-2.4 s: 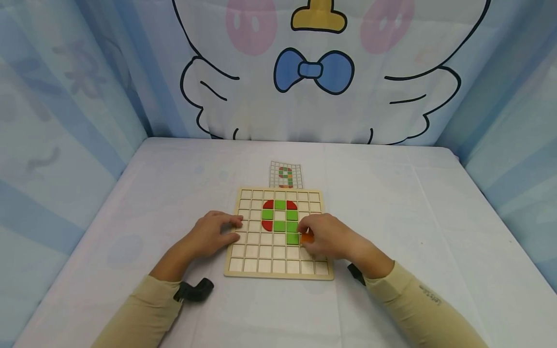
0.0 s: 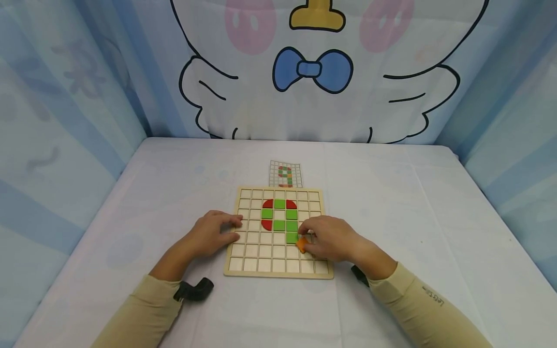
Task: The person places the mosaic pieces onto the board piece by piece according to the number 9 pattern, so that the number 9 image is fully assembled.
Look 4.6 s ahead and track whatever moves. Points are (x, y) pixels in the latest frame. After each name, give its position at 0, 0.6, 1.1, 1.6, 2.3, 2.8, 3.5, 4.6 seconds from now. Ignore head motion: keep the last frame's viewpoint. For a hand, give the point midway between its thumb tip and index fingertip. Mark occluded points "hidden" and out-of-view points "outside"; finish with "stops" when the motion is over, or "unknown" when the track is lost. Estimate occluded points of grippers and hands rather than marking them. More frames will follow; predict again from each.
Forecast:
orange square tile: (302, 246) (303, 246) (299, 248) (295, 250) stops
right hand: (304, 240) (303, 245) (299, 248) (297, 250) (294, 252) (293, 253) (294, 248) (329, 217)

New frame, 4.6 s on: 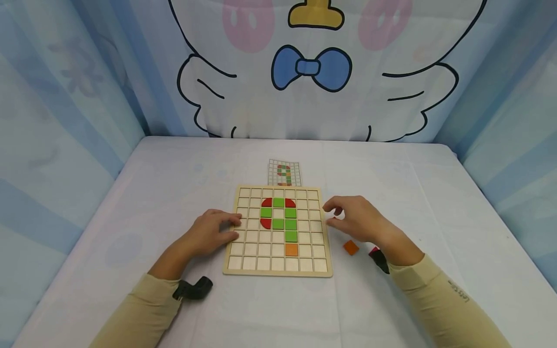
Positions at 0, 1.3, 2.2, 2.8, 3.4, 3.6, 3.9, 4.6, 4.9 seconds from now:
red quarter-circle tile: hidden (332, 223) (333, 220) (334, 219) (333, 219) (334, 219) (334, 219) (322, 218) (314, 224)
right hand: (328, 215) (333, 222) (332, 219) (331, 219) (332, 219) (332, 218) (330, 218) (320, 219) (311, 225)

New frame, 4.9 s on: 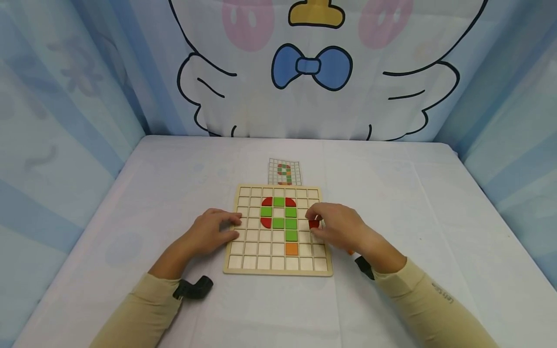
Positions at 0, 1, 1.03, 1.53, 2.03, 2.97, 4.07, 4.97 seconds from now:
red quarter-circle tile: (314, 223) (294, 247) (294, 248) (293, 255) (292, 258) stops
right hand: (311, 224) (292, 249) (292, 250) (291, 257) (292, 259) stops

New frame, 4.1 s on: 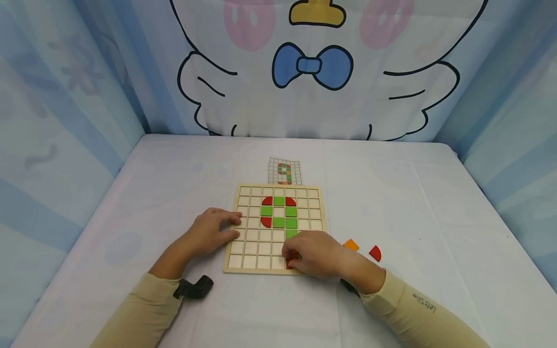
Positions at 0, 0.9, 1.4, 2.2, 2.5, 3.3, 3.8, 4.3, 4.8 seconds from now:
right hand: (291, 261) (290, 261) (298, 243) (336, 231) (345, 234) (348, 242) (347, 242) (344, 241) (343, 238)

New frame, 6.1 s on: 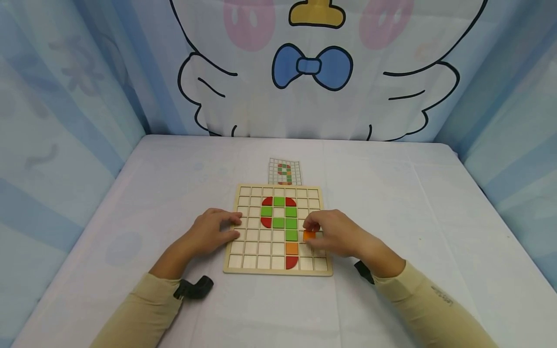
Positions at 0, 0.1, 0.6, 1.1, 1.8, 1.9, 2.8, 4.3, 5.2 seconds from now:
orange square tile: (309, 236) (306, 237) (296, 242) (285, 248) (280, 256) (279, 257) (276, 261) stops
right hand: (309, 235) (306, 236) (294, 241) (283, 249) (278, 256) (278, 257) (275, 260) (280, 260) (300, 243)

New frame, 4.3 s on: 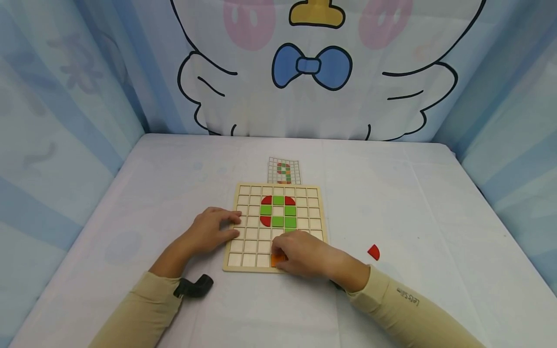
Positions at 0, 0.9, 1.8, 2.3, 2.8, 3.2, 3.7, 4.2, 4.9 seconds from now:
red quarter-circle tile: (374, 252) (374, 252) (374, 252) (374, 252) (374, 252) (370, 247) (365, 240) (362, 248) (356, 244)
right hand: (279, 259) (299, 242) (345, 235) (360, 242) (366, 249) (365, 246) (360, 242) (358, 240) (359, 245)

